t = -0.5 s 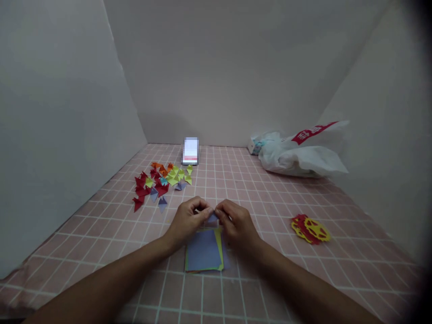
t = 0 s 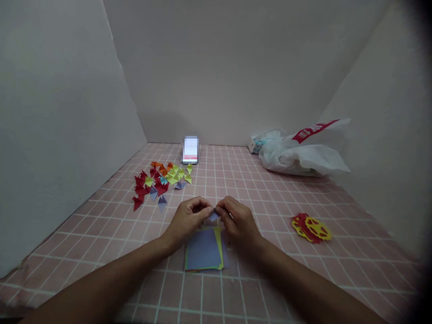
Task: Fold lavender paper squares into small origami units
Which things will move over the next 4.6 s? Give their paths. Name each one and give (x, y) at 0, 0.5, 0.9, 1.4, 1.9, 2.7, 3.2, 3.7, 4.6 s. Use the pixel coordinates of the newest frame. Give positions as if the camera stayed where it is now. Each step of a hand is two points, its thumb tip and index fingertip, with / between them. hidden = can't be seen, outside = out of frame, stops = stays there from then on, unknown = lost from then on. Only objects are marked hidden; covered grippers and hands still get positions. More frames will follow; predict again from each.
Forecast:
small folded lavender paper: (213, 217) (213, 212) (208, 205) (213, 206) (214, 207) stops
left hand: (214, 208)/(211, 213) (213, 206)/(212, 207) (208, 201)/(207, 203) (212, 207)/(208, 207) (214, 209)/(210, 210) (216, 211)/(210, 208) (216, 211)/(209, 212) stops
right hand: (218, 208)/(219, 216) (218, 206)/(218, 212) (216, 211)/(210, 209) (219, 211)/(215, 212) (218, 212)/(219, 213) (219, 210)/(223, 213) (216, 213)/(221, 215) (216, 213)/(223, 211) (216, 213)/(222, 208)

